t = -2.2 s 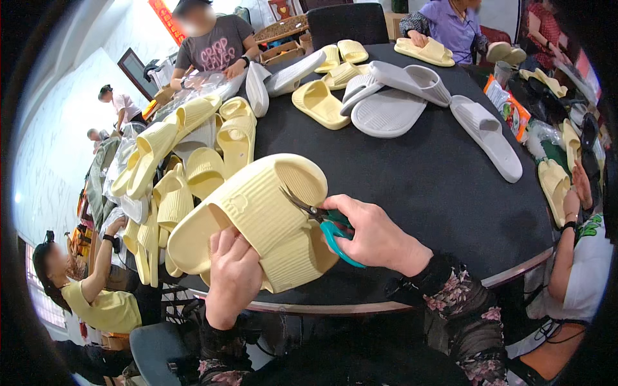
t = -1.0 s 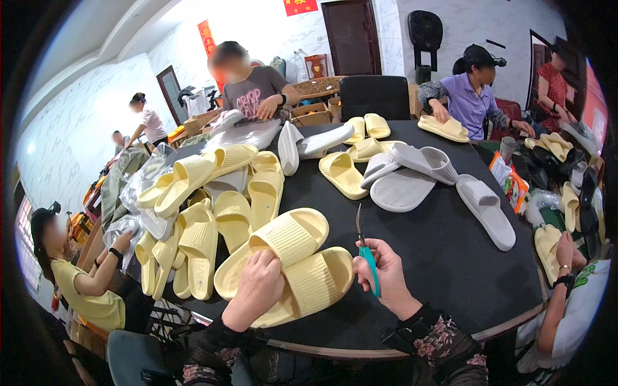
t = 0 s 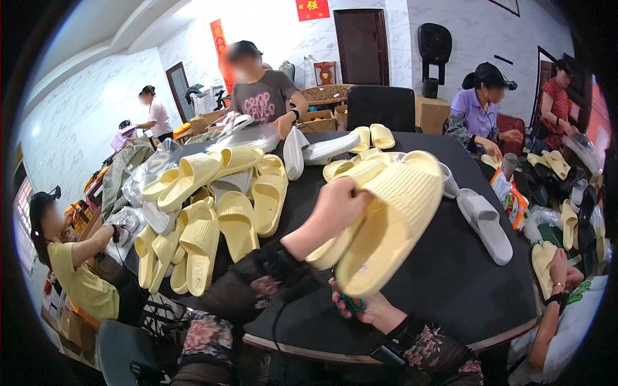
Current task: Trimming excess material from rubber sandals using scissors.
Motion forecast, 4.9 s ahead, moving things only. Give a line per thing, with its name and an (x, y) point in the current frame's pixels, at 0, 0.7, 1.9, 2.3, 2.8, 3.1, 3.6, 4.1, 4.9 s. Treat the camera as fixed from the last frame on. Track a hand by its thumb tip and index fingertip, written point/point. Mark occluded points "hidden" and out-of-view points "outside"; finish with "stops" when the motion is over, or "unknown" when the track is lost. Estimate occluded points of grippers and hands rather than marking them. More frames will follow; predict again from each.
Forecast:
teal-handled scissors: (350, 301) (343, 288) (336, 287) (341, 285) (343, 283) (339, 280) (349, 295) hidden hidden
pair of yellow sandals: (381, 217) (434, 232) stops
left hand: (368, 194)/(358, 197) (444, 248)/(460, 247) (518, 338)/(538, 375) unknown
right hand: (341, 282)/(337, 285) (339, 281)/(332, 284) (327, 289)/(325, 287) (331, 286)/(330, 285) (337, 287)/(334, 285) (338, 279)/(336, 283) (343, 285)/(337, 290) (332, 282)/(331, 278) (341, 285)/(337, 284)

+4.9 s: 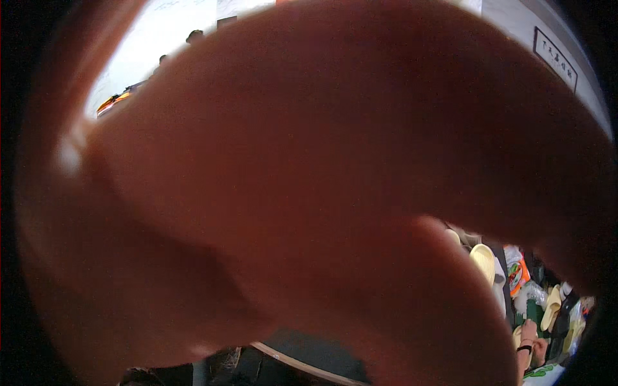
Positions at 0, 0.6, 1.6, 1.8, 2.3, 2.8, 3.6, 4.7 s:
teal-handled scissors: hidden (376, 302) (371, 297) (378, 295) (382, 294) (352, 297) (336, 310) (332, 311)
pair of grey sandals: (375, 199) (375, 199) (351, 194) (350, 198) (354, 246) (351, 248) (351, 253) (349, 248)
right hand: (362, 309)/(355, 305) (368, 302)/(361, 298) (371, 300)/(353, 293) (380, 301)/(360, 291) (382, 298)/(364, 287) (348, 299)/(336, 294) (331, 307)/(321, 303) (325, 310)/(318, 308)

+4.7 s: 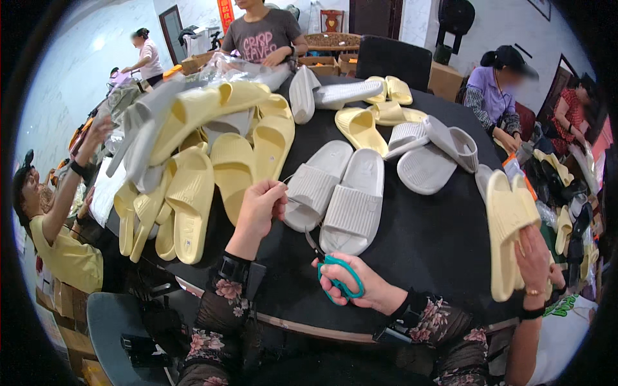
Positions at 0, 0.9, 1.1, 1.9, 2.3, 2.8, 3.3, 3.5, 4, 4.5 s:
teal-handled scissors: (331, 266) (331, 269) (331, 270) (331, 268) (332, 267) (355, 248) (420, 223) (421, 223) (415, 228) (413, 222)
pair of grey sandals: (336, 195) (336, 198) (336, 198) (336, 198) (336, 198) (336, 198) (339, 207) (345, 208) (353, 183) (343, 230)
left hand: (283, 186)/(283, 191) (190, 271)/(194, 275) (179, 300)/(183, 303) (202, 321)/(201, 321) (192, 283)/(197, 286) (320, 208)/(323, 171) (348, 202)/(344, 197) (355, 203)/(349, 200) (340, 170)/(339, 168) (330, 220)/(338, 210)
right hand: (322, 267)/(316, 267) (324, 268)/(315, 267) (324, 269)/(315, 269) (323, 269)/(314, 268) (325, 269)/(317, 263) (347, 249)/(343, 233) (415, 218)/(410, 204) (416, 218)/(411, 205) (405, 229)/(405, 212) (403, 222)/(407, 204)

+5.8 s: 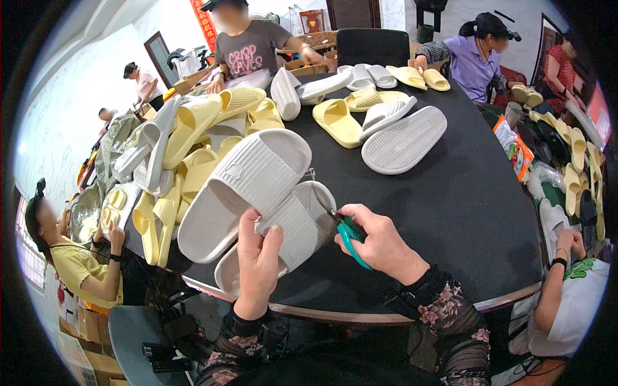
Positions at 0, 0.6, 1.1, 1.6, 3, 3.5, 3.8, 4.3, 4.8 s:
teal-handled scissors: (345, 227) (373, 224) (375, 213) (371, 238) (352, 228) (351, 227) (356, 221) (386, 202) (392, 196)
pair of grey sandals: (261, 210) (266, 229) (241, 229) (370, 159) (472, 213) stops
pair of grey sandals: (150, 143) (150, 143) (150, 143) (150, 143) (157, 132) (156, 99) (170, 88) (297, 197) (308, 247)
left hand: (275, 226)/(264, 206) (311, 241)/(305, 228) (288, 228)/(284, 213) (419, 174)/(419, 168) (149, 115)/(154, 117) (141, 89)/(139, 80) (148, 62)/(148, 51) (262, 190)/(262, 157) (294, 280)/(287, 234)
right hand: (340, 240)/(342, 215) (363, 224)/(366, 204) (366, 203)/(364, 197) (359, 224)/(352, 229) (342, 229)/(341, 226) (342, 228)/(342, 226) (344, 220)/(343, 218) (375, 194)/(374, 193) (384, 187)/(382, 186)

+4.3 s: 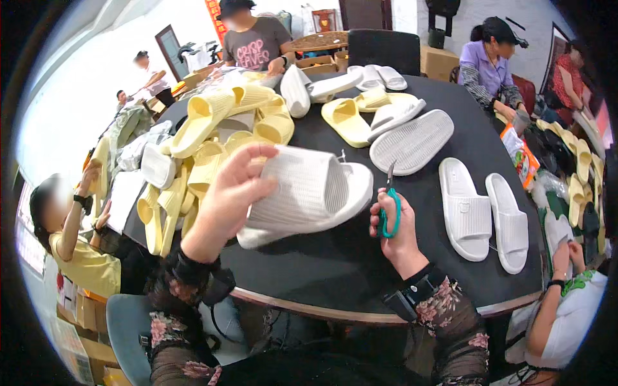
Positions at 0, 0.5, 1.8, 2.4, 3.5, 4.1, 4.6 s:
teal-handled scissors: (389, 203) (395, 196) (352, 221) (335, 244) (343, 231) (365, 219) (369, 218)
pair of grey sandals: (301, 193) (310, 244) (264, 202) (251, 206) (271, 215) (277, 218) (329, 181)
left hand: (266, 184)/(267, 151) (295, 276)/(289, 230) (266, 235)/(247, 205) (261, 244)/(233, 215) (279, 267)/(265, 235) (283, 267)/(279, 233) (340, 217)/(345, 173)
right hand: (379, 194)/(377, 192) (387, 187)/(386, 186) (342, 233)/(346, 205) (335, 254)/(333, 228) (339, 240)/(343, 212) (351, 222)/(358, 201) (380, 205)/(369, 199)

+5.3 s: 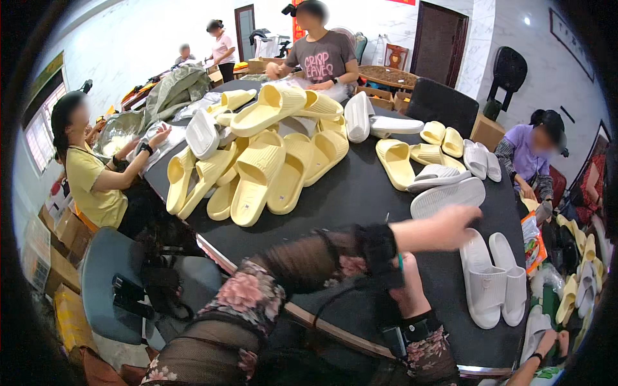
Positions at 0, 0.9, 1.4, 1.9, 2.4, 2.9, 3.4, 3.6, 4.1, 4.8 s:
teal-handled scissors: (398, 256) (386, 256) (386, 255) (403, 249) (400, 248) (396, 253) (350, 241) (338, 239) (338, 247) (335, 247)
pair of yellow sandals: (284, 106) (289, 103) (279, 84) (312, 173) (303, 185) (287, 178) stops
left hand: (471, 233)/(477, 215) (291, 93)/(291, 91) (278, 54)/(281, 50) (300, 184)/(310, 171) (302, 210)/(314, 201) (297, 223)/(308, 210) (300, 228)/(312, 216) stops
right hand: (393, 249)/(388, 244) (379, 253)/(377, 251) (378, 252)/(377, 250) (393, 243)/(392, 240) (393, 242)/(392, 240) (390, 246)/(389, 243) (344, 237)/(342, 232) (331, 233)/(332, 227) (331, 239)/(330, 236) (327, 242)/(326, 237)

